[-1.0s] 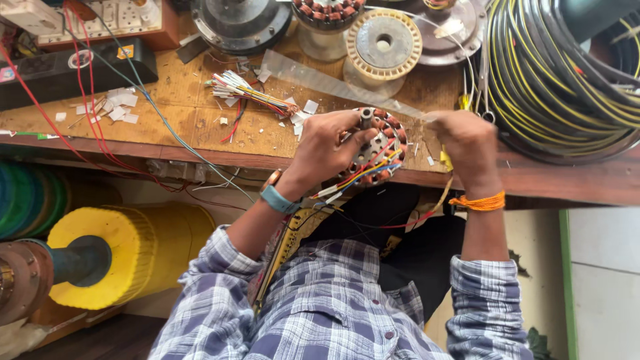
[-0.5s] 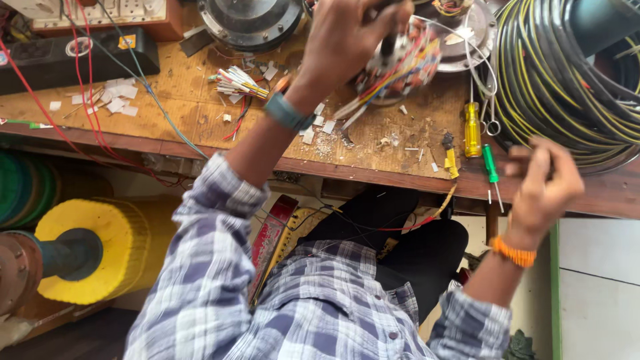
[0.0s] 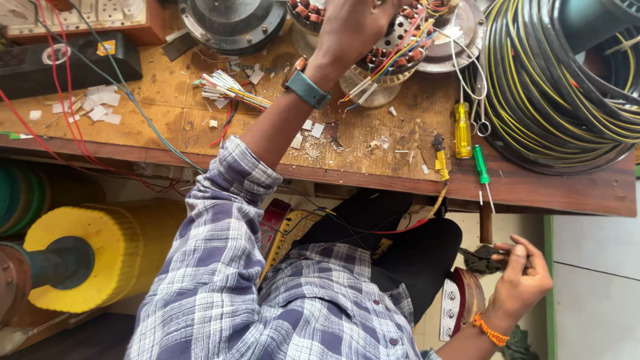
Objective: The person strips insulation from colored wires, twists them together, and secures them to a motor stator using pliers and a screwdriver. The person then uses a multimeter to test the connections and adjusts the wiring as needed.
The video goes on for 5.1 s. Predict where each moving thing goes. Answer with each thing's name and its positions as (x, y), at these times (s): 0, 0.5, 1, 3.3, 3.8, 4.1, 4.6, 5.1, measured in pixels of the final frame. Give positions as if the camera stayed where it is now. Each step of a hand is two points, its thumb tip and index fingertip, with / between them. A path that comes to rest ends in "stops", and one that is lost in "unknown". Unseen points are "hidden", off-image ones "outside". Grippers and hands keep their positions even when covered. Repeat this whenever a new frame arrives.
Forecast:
pale yellow round motor with capacitor: hidden hidden hidden hidden hidden outside (499, 119) (392, 177)
left hand: outside (414, 20)/(402, 9) (285, 0)/(276, 2) unknown
right hand: (518, 248)/(513, 238) (493, 272)/(490, 264) (488, 253)/(479, 246) (412, 140)/(406, 133) (411, 139)/(403, 133) (467, 116)/(455, 100) outside/(591, 74) (452, 184)/(494, 157)

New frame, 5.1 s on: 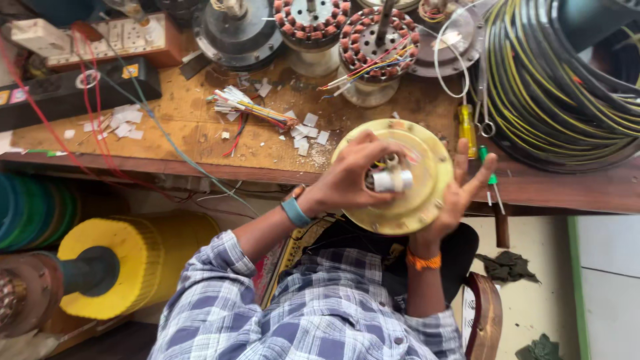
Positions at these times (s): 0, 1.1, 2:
pale yellow round motor with capacitor: (393, 177) (399, 143) (369, 145)
left hand: (394, 195)/(407, 156) (397, 136)/(404, 116) (311, 229)/(309, 224)
right hand: (452, 183)/(498, 153) (460, 249)/(456, 242) (438, 270)/(435, 263)

